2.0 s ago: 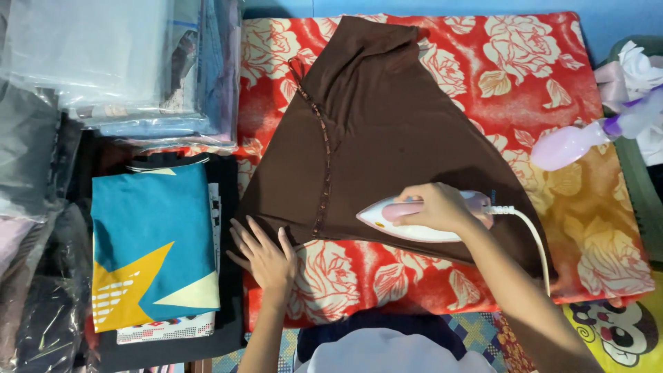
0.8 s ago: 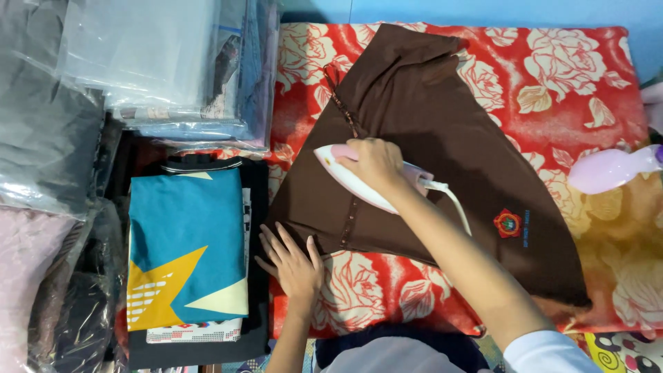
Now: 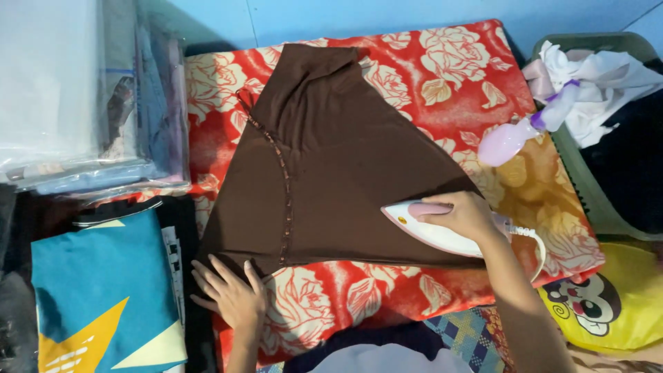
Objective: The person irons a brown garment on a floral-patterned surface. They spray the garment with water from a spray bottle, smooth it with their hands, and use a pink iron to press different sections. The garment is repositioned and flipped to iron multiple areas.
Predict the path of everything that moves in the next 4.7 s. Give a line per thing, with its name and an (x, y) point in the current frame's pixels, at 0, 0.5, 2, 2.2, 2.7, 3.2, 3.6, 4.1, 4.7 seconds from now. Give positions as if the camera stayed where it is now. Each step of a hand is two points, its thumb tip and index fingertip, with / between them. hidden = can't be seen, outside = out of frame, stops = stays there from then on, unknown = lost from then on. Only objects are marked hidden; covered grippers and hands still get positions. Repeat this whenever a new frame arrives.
pink and white iron: (445, 226) (452, 214) (364, 178) (364, 177) (355, 189) (377, 184) (417, 185) (470, 215) (360, 219)
right hand: (422, 214)/(428, 195) (425, 203)/(431, 189) (331, 161)/(344, 158) (329, 163)/(344, 159) (319, 173)/(335, 175) (344, 162)/(359, 164) (386, 158)/(403, 164) (455, 177)/(468, 181) (320, 214)/(341, 215)

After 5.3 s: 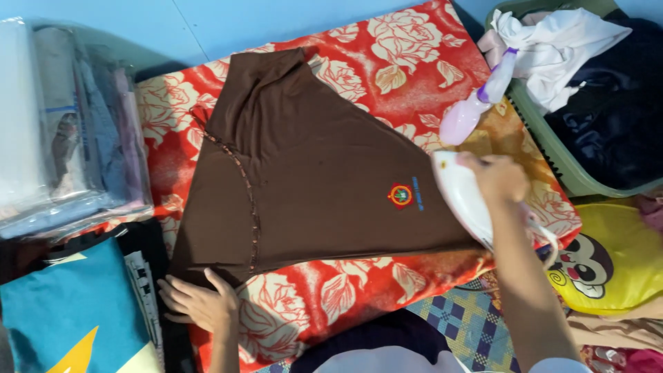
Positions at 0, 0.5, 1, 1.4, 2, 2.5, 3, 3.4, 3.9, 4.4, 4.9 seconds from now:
pink and white iron: (479, 199) (532, 200) (532, 200) (532, 200) (532, 200) (532, 200) (532, 200) (532, 200) (532, 200) (537, 204) (366, 244)
brown garment: (302, 178) (314, 189) (316, 192) (335, 245) (321, 242) (336, 223) (311, 165) (321, 157) (331, 205) stops
left hand: (207, 271)/(168, 278) (200, 277)/(168, 295) (184, 281)/(168, 297) (198, 348)/(177, 363) (272, 300)/(239, 290) (274, 169)/(247, 171) (271, 88)/(246, 66) (291, 112)/(287, 95) (271, 200)/(253, 178) (240, 272)/(231, 284) (231, 287)/(212, 280)
right hand: (457, 154)/(479, 159) (461, 205)/(458, 191) (467, 195)/(481, 189) (522, 263)/(532, 273) (420, 247)/(428, 234) (313, 118)/(329, 114) (283, 75)/(282, 46) (291, 98)/(283, 77) (379, 184)/(377, 155) (539, 187)/(557, 179) (335, 241)/(332, 219)

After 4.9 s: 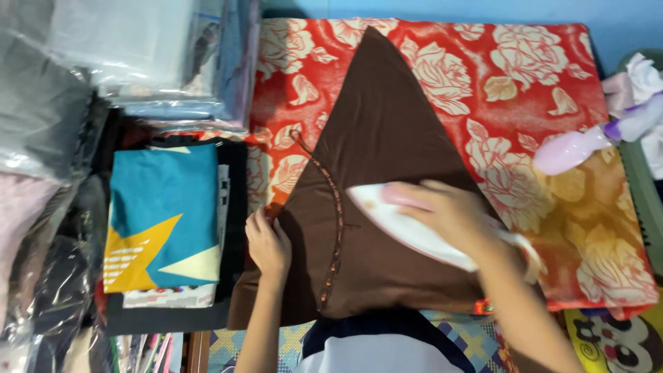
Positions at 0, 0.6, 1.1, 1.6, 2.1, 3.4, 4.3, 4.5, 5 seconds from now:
pink and white iron: (425, 223) (351, 197) (337, 196) (361, 195) (370, 181) (500, 210) (463, 222) (426, 206) (384, 155)
left hand: (276, 221)/(264, 208) (307, 250)/(269, 229) (306, 248)/(263, 229) (335, 220)/(308, 197) (330, 220)/(308, 199) (360, 202)/(339, 176) (343, 198)/(320, 172) stops
right hand: (397, 209)/(399, 190) (321, 196)/(322, 187) (301, 199)/(302, 190) (332, 182)/(337, 172) (344, 163)/(342, 151) (492, 173)/(497, 166) (442, 197)/(450, 184) (407, 186)/(410, 173) (360, 133)/(363, 124)

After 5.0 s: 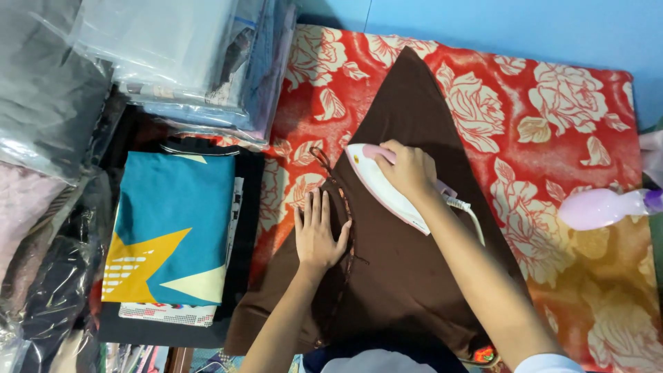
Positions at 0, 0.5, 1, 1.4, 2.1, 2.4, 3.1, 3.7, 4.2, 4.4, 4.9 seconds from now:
pink and white iron: (398, 186) (393, 182) (403, 191) (461, 219) (446, 214) (423, 169) (420, 161) (419, 173) (417, 129) (425, 106) (454, 88)
right hand: (376, 161)/(380, 151) (368, 160)/(371, 151) (383, 165)/(388, 155) (453, 181)/(456, 172) (433, 189)/(447, 183) (407, 148)/(423, 143) (401, 142)/(416, 136) (401, 162)/(417, 150) (395, 125)/(419, 111) (401, 97)/(429, 85) (429, 72)/(456, 64)

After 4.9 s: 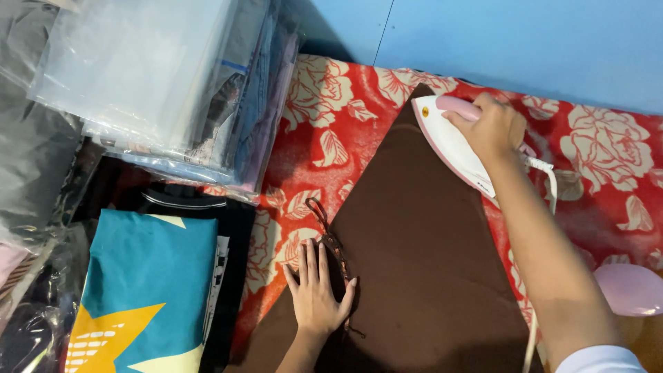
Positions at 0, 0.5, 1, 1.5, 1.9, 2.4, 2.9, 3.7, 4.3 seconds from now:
pink and white iron: (468, 143) (452, 152) (460, 133) (466, 194) (418, 283) (411, 368) outside outside outside
brown garment: (416, 269) (416, 269) (416, 269) (416, 269) (416, 269) (416, 269) (416, 269) (393, 343) (402, 344)
left hand: (355, 281)/(320, 245) (355, 279)/(320, 243) (357, 279)/(321, 243) (352, 280)/(317, 245) (345, 282)/(315, 248) (341, 277)/(313, 245) (296, 300)/(273, 285) (275, 327)/(262, 344) (376, 314)/(357, 274)
right hand: (442, 121)/(472, 114) (428, 135)/(457, 125) (435, 103)/(467, 101) (442, 157)/(472, 164) (399, 255)/(410, 235) (392, 342)/(401, 315) (580, 343)/(605, 333) outside/(524, 363) (608, 364)/outside

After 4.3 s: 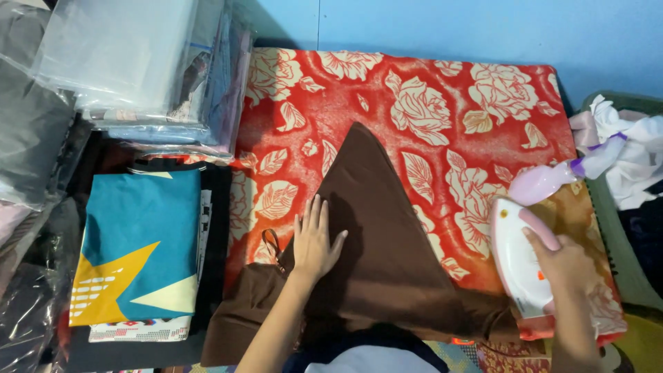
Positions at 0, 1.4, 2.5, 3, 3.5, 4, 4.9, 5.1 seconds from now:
pink and white iron: (530, 257) (361, 195) (380, 177) (413, 227) (420, 211) (411, 224) (362, 236) (373, 202)
left hand: (344, 232)/(323, 202) (328, 231)/(293, 209) (336, 231)/(310, 203) (355, 229)/(330, 202) (366, 230)/(344, 201) (365, 229)/(343, 200) (315, 231)/(289, 210) (317, 230)/(291, 208)
right hand: (528, 229)/(548, 251) (347, 193)/(368, 180) (363, 156)/(387, 163) (402, 210)/(417, 198) (414, 193)/(417, 173) (407, 204)/(409, 186) (341, 229)/(335, 206) (361, 185)/(363, 168)

